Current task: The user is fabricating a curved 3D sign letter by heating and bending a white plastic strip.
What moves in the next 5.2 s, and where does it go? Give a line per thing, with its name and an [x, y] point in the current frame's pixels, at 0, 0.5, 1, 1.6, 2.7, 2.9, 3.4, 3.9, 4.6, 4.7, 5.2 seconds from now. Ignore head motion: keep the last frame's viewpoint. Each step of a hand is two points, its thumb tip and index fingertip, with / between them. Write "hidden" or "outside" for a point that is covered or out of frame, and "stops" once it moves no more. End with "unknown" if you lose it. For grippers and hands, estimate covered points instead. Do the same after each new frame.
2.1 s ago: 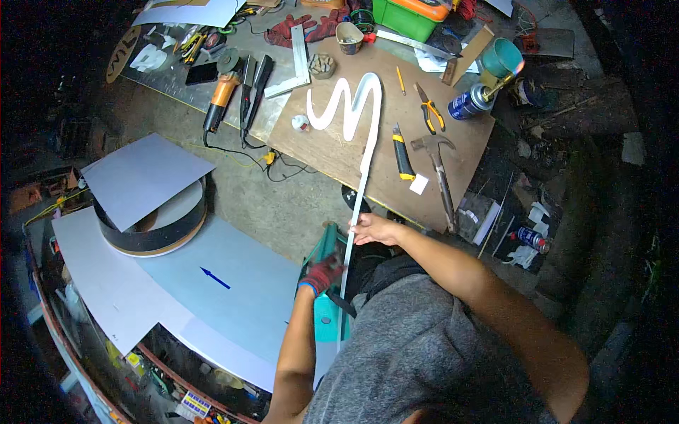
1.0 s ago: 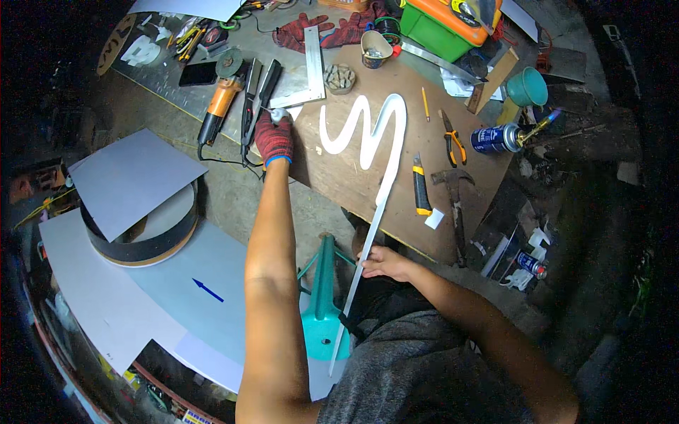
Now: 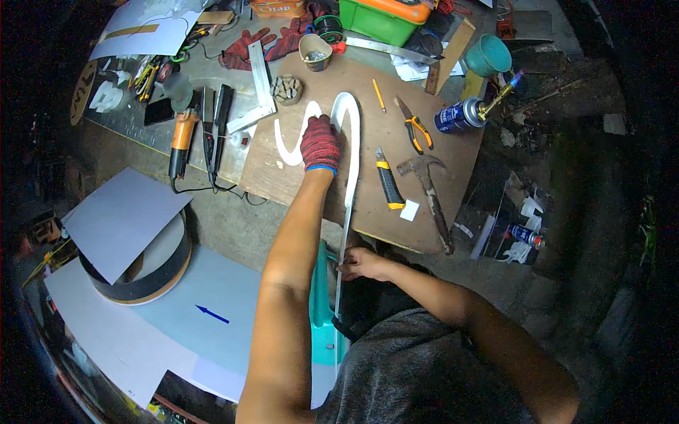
white curved sign letter with attached plastic strip: [333, 129] [332, 117] [253, 122] hidden hidden hidden hidden hidden hidden hidden hidden
left hand: [334, 127]/[327, 122] [331, 108]/[325, 104] [236, 126]/[222, 108] unknown
right hand: [339, 269]/[339, 265] [336, 268]/[338, 266] [329, 327]/[323, 309] [331, 423]/[313, 398] outside/[342, 401] outside/[332, 400] [319, 419]/[315, 394] unknown

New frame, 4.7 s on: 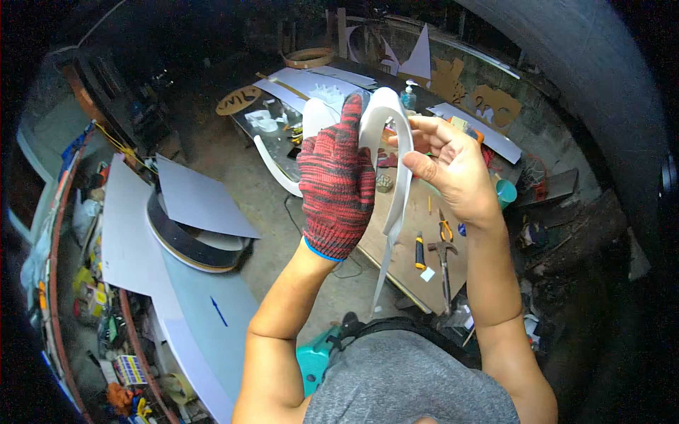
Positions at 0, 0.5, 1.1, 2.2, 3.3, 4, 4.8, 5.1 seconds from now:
white curved sign letter with attached plastic strip: [365, 143] [339, 141] [371, 107] [353, 127] [269, 183] [269, 237] [262, 224] [253, 223]
left hand: [360, 157]/[352, 100] [387, 222]/[363, 194] [396, 211]/[404, 186] [382, 204]/[397, 207] [265, 214]/[257, 200] [279, 222]/[277, 186] [265, 199]/[259, 176] [249, 193]/[248, 173]
right hand: [404, 159]/[403, 124] [388, 139]/[393, 107] [414, 103]/[418, 82] [384, 135]/[387, 107] [278, 200]/[301, 164] [282, 255]/[294, 219] [317, 275]/[341, 245] [316, 300]/[335, 275]

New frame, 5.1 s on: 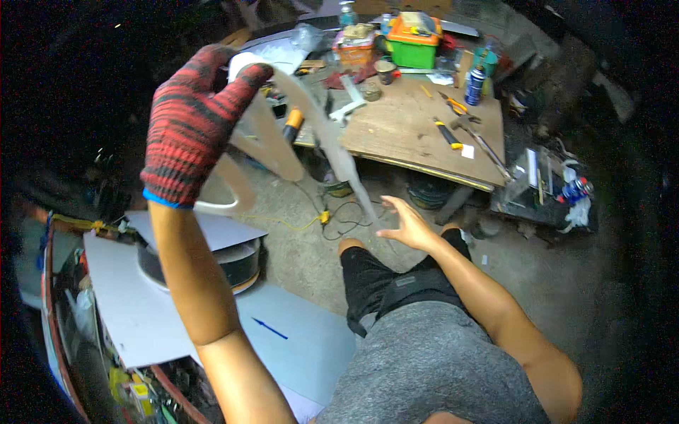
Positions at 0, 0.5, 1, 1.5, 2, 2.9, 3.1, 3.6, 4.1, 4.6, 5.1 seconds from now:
white curved sign letter with attached plastic strip: [276, 127] [285, 137] [313, 146] [298, 145] [273, 145] [214, 170] [206, 165] [208, 165] [215, 164] [221, 149] [276, 126]
left hand: [258, 75]/[243, 62] [290, 105]/[250, 93] [323, 121]/[285, 102] [289, 115]/[268, 93] [252, 111]/[239, 88] [148, 147]/[151, 146] [135, 141]/[139, 140] [132, 142]/[142, 143] [141, 143]/[147, 139] [163, 119]/[157, 111] [263, 83]/[245, 62]
right hand: [381, 235]/[385, 196] [390, 245]/[392, 211] [390, 244]/[392, 212] [373, 231]/[378, 202] [368, 214]/[369, 204] [371, 181]/[363, 168] [365, 171]/[358, 161] [378, 166]/[371, 159] [389, 177]/[382, 165] [378, 192]/[377, 182] [369, 208]/[368, 190]

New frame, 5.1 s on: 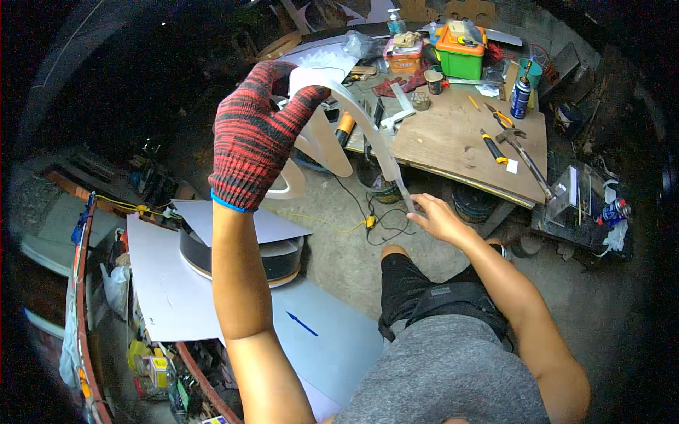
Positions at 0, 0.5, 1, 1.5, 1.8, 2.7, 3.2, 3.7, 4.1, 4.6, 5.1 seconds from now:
white curved sign letter with attached plastic strip: [324, 132] [342, 138] [341, 147] [331, 158] [309, 182] [294, 183] [294, 187] [319, 185] [329, 188] [356, 203] [363, 196]
left hand: [310, 93]/[293, 73] [323, 115]/[313, 90] [324, 125]/[319, 94] [303, 128]/[306, 102] [263, 163]/[263, 120] [255, 158]/[259, 139] [265, 179]/[263, 140] [307, 184]/[292, 138] [314, 193]/[299, 146] [340, 225]/[329, 172] [358, 213]/[350, 164]
right hand: [410, 216]/[410, 199] [395, 228]/[393, 204] [391, 228]/[391, 207] [394, 231]/[396, 206] [392, 215]/[385, 196] [347, 220]/[324, 183] [357, 227]/[338, 191] [323, 218]/[335, 156] [336, 213]/[342, 168] [368, 227]/[365, 185] [376, 219]/[370, 182]

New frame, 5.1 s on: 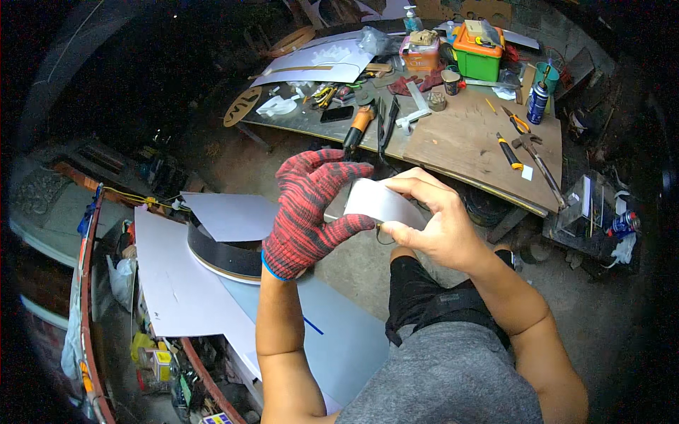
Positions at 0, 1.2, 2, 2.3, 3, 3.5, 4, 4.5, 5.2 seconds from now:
white curved sign letter with attached plastic strip: [377, 204] [371, 180] [348, 194] [350, 194] [373, 160] [371, 147] [354, 151] [358, 138] [363, 144]
left hand: [371, 220]/[364, 170] [374, 167]/[356, 132] [339, 191]/[322, 150] [343, 189]/[324, 148] [369, 252]/[335, 241] [435, 197]/[431, 179] [426, 179]/[436, 175] [426, 188]/[427, 162] [430, 195]/[427, 168]
right hand: [389, 227]/[385, 189] [403, 193]/[392, 156] [385, 215]/[380, 177] [386, 214]/[380, 179] [435, 172]/[426, 130] [426, 172]/[421, 127] [409, 175]/[408, 139] [407, 162]/[409, 132] [412, 172]/[413, 138]

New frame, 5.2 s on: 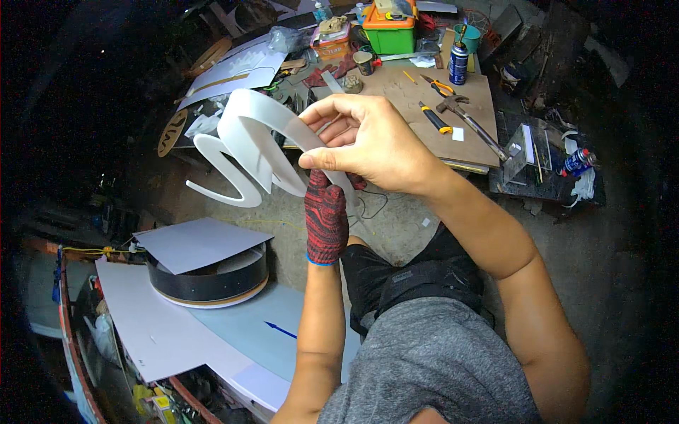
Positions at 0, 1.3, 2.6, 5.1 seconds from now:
white curved sign letter with attached plastic strip: [260, 148] [300, 146] [281, 169] [274, 236]
left hand: [344, 182]/[338, 155] [369, 174]/[376, 164] [279, 191]/[240, 130] [250, 249]/[237, 229]
right hand: [306, 165]/[305, 130] [352, 150]/[345, 116] [316, 193]/[313, 158] [312, 250]/[305, 219]

